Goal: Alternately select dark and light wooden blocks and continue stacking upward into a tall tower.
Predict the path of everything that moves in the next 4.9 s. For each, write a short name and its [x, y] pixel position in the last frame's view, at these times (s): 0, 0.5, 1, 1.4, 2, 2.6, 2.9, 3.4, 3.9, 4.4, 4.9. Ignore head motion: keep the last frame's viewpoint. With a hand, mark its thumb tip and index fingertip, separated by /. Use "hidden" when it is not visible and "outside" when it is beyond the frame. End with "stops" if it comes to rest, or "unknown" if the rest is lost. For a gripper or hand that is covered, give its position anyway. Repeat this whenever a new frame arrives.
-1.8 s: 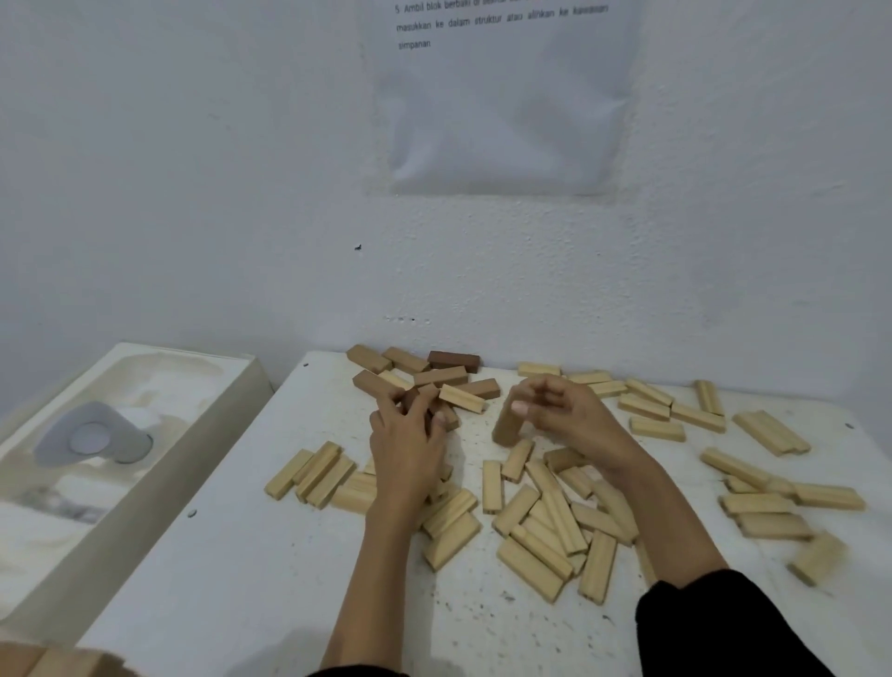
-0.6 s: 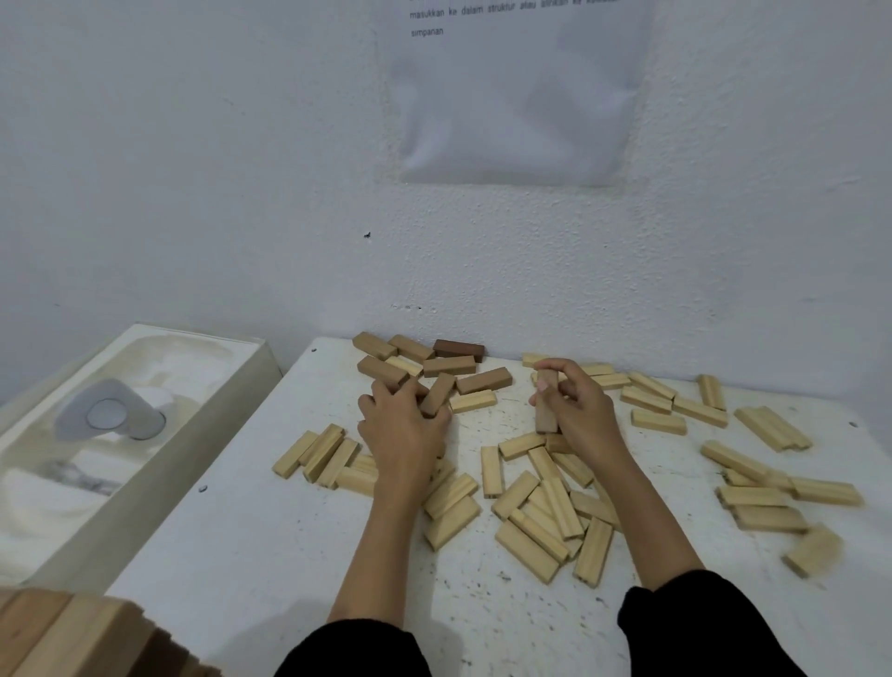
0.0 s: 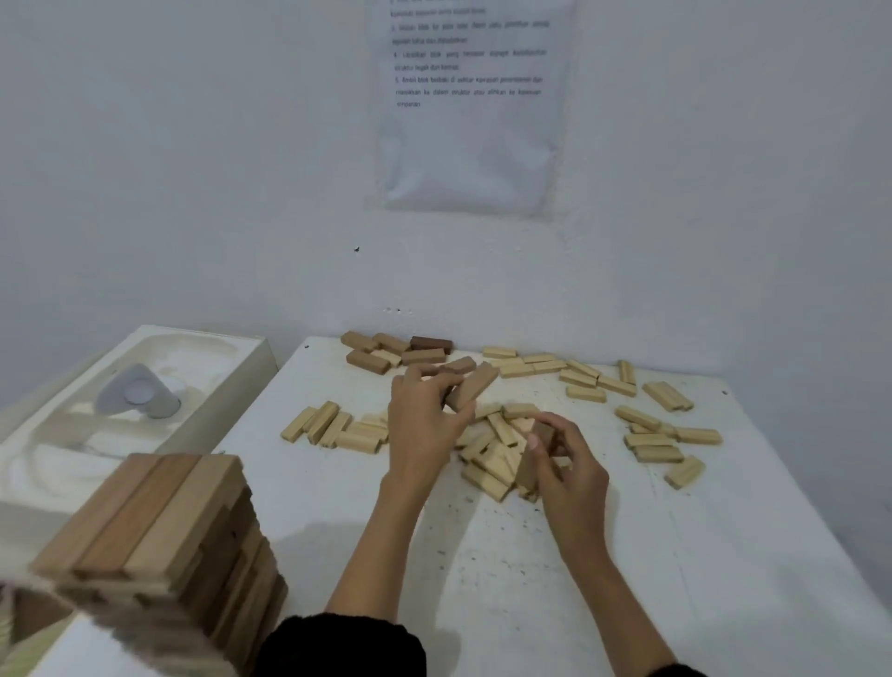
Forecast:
brown wooden block: [532, 458] outside outside outside outside outside outside [549, 548] [306, 428] [127, 524] [150, 513]
tan wooden block: [472, 387] [476, 619] [483, 663] [499, 648] [488, 661] [487, 654] [487, 662] [547, 516] [300, 403] [105, 505] [126, 497]
dark brown wooden block: hidden [437, 629] [447, 634] [490, 614] [490, 626] [485, 626] [487, 633] [544, 478] [312, 361] [134, 467] [157, 460]
left hand: [476, 400]/[469, 383] [471, 639]/[476, 597] [479, 646]/[467, 570] outside/[506, 550] [442, 583]/[459, 540] outside/[468, 572] outside/[472, 598] [507, 584]/[505, 446] [223, 500]/[296, 340] outside/[112, 466] outside/[140, 452]
right hand: [530, 438]/[533, 417] [516, 647]/[529, 621] [553, 669]/[517, 637] [572, 628]/[527, 573] [546, 609]/[528, 557] outside/[508, 582] outside/[504, 614] [589, 660]/[580, 482] [290, 517]/[349, 342] [129, 560]/[189, 437] [141, 559]/[201, 437]

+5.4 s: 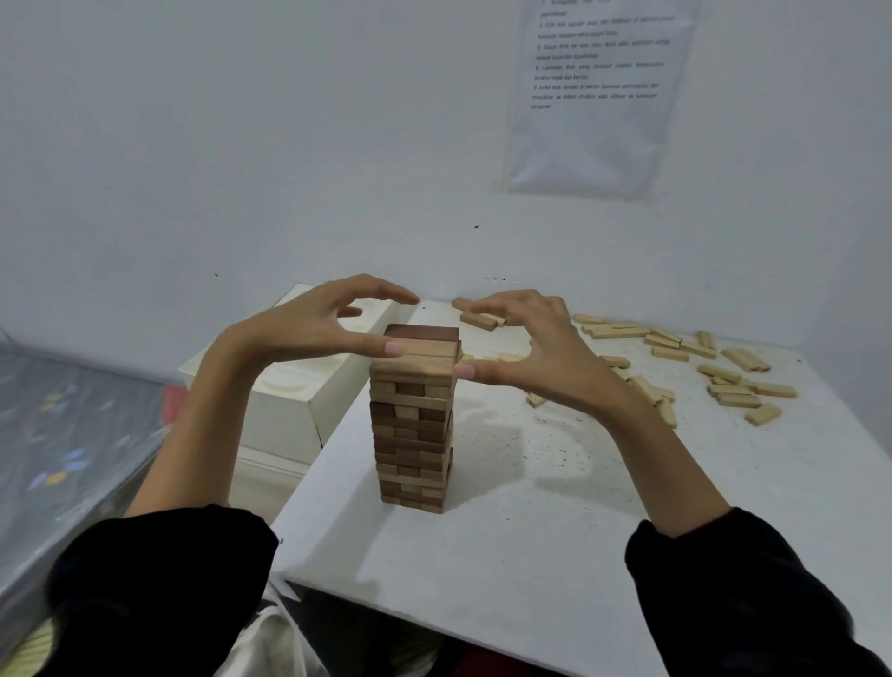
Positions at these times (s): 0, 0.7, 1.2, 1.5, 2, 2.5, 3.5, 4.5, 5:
brown wooden block: [478, 320] [478, 320] [479, 313] [478, 315] [477, 319] [476, 322] [578, 459] [604, 481] [611, 506]
brown wooden block: [553, 328] [553, 328] [553, 328] [547, 329] [543, 311] [562, 351] [622, 477] [640, 509] [638, 539]
brown wooden block: [524, 318] [524, 318] [524, 318] [524, 318] [524, 318] [530, 320] hidden [663, 506] [656, 511]
left hand: [412, 343]/[428, 302] [617, 342]/[614, 331] [513, 322]/[502, 309] [494, 326]/[487, 306] [480, 329]/[480, 326] [482, 333]/[482, 319] [572, 477]/[589, 465] [637, 515]/[615, 439] [646, 585]/[632, 457]
right hand: [455, 368]/[462, 301] [641, 349]/[635, 333] [571, 329]/[561, 309] [558, 331]/[543, 318] [533, 300]/[534, 293] [541, 319]/[533, 308] [623, 477]/[629, 447] [677, 544]/[647, 470] [652, 546]/[647, 478]

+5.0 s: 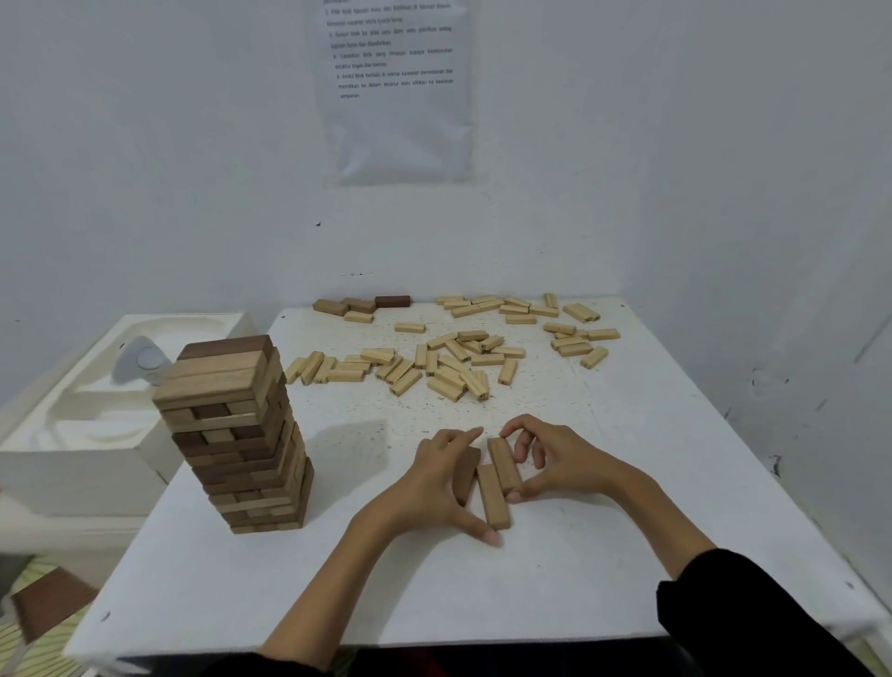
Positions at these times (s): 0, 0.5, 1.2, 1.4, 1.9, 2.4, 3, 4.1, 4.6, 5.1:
brown wooden block: [466, 473] [462, 461] [463, 463] [463, 464] [461, 466] [458, 465] [454, 466] [261, 282] [175, 352] [179, 361]
brown wooden block: [493, 496] [483, 463] [483, 464] [482, 465] [480, 466] [477, 466] [473, 467] [290, 282] [202, 350] [207, 356]
brown wooden block: [505, 466] [503, 465] [504, 462] [501, 464] [501, 465] [498, 466] [494, 467] [321, 279] [231, 346] [236, 353]
left hand: [500, 536]/[482, 422] [487, 501]/[466, 413] [483, 501]/[469, 423] [484, 496]/[477, 435] [484, 498]/[479, 436] [472, 499]/[469, 436] [470, 498]/[470, 437] [269, 309]/[302, 254] [172, 386]/[218, 324] [178, 392]/[222, 333]
right hand: [504, 499]/[497, 438] [501, 496]/[494, 434] [493, 498]/[487, 426] [488, 496]/[484, 430] [477, 502]/[475, 431] [490, 497]/[483, 434] [482, 501]/[477, 430] [289, 318]/[303, 254] [196, 377]/[219, 315] [201, 388]/[226, 319]

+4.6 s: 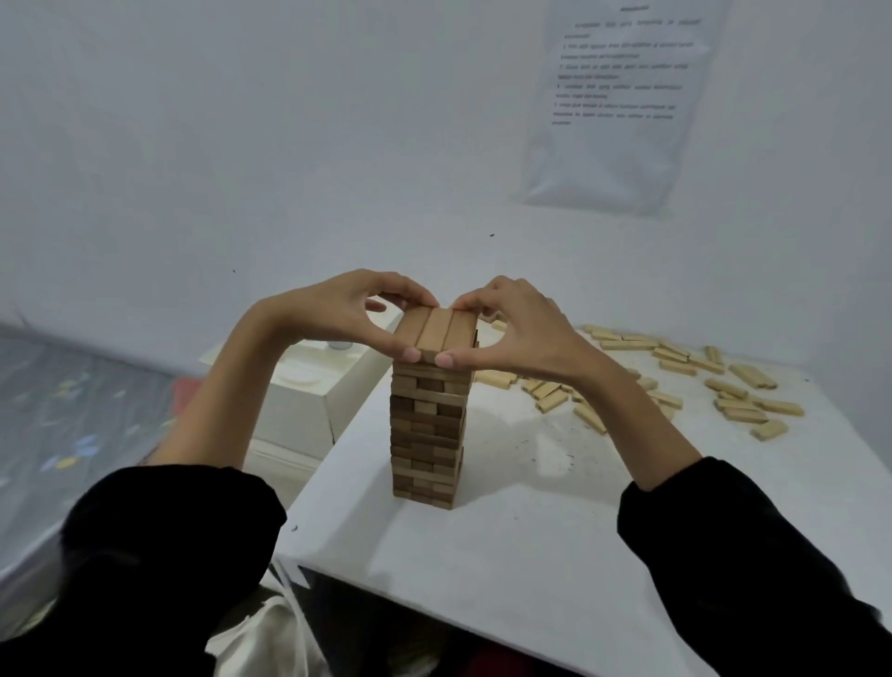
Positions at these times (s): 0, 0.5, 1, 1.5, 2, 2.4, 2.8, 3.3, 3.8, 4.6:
dark reddish-brown wooden block: [541, 319] [541, 319] [541, 319] [541, 319] [541, 319] [541, 319] [541, 317] [541, 323] [578, 312] [563, 324]
left hand: [421, 357]/[444, 312] [424, 363]/[446, 319] [447, 308]/[449, 278] [647, 297]/[651, 296] [585, 365]/[589, 361] [534, 308]/[532, 301] [510, 318]/[512, 310] [507, 319]/[509, 300] [533, 328]/[523, 321] [521, 315]/[508, 316]
right hand: [436, 354]/[442, 303] [434, 364]/[446, 308] [444, 341]/[459, 289] [640, 329]/[623, 312] [628, 375]/[619, 353] [578, 330]/[565, 312] [548, 327]/[544, 308] [547, 329]/[550, 324] [572, 311]/[573, 292] [558, 321]/[550, 305]

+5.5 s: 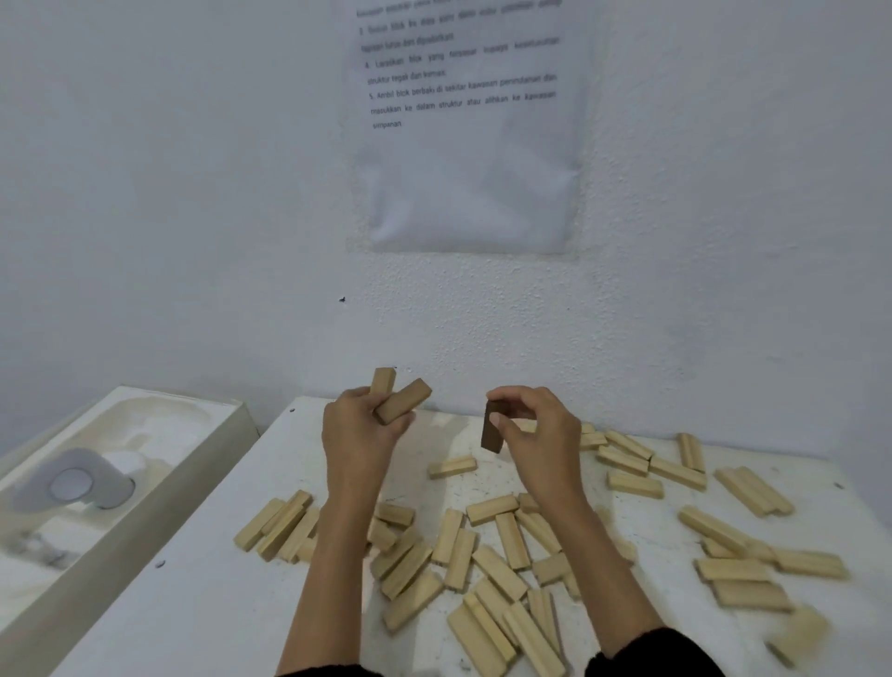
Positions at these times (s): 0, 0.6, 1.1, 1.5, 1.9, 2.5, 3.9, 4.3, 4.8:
tan wooden block: [381, 388] [457, 585] outside outside outside outside outside outside outside
tan wooden block: [403, 401] [479, 654] outside outside outside outside outside outside outside
dark reddish-brown wooden block: [495, 424] outside outside outside outside outside outside outside outside
left hand: [405, 405]/[394, 389] [491, 663]/[482, 603] outside outside outside outside unknown
right hand: [495, 419]/[489, 396] [554, 664]/[547, 634] outside outside outside outside outside outside outside

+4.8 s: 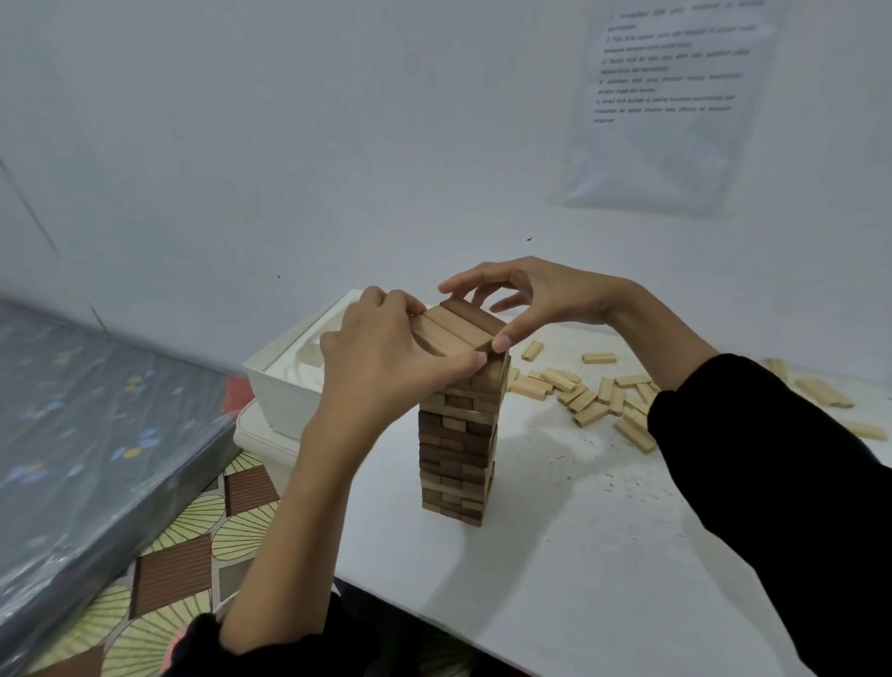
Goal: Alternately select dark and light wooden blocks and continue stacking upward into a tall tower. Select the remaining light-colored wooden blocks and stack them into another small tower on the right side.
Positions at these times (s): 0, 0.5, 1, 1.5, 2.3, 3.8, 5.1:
tan wooden block: [439, 336] [454, 347] [444, 353] [445, 353] [464, 349] [445, 352] [445, 352]
left hand: [491, 350]/[429, 304] [512, 344]/[423, 316] [415, 333]/[429, 267] [437, 366]/[458, 311] [442, 366]/[459, 321] [700, 371]/[701, 353] [662, 520]/[646, 457]
right hand: [488, 350]/[438, 297] [491, 347]/[439, 295] [470, 338]/[484, 275] [453, 383]/[495, 312] [487, 365]/[500, 314] [757, 392]/[759, 361] [674, 507]/[680, 492]

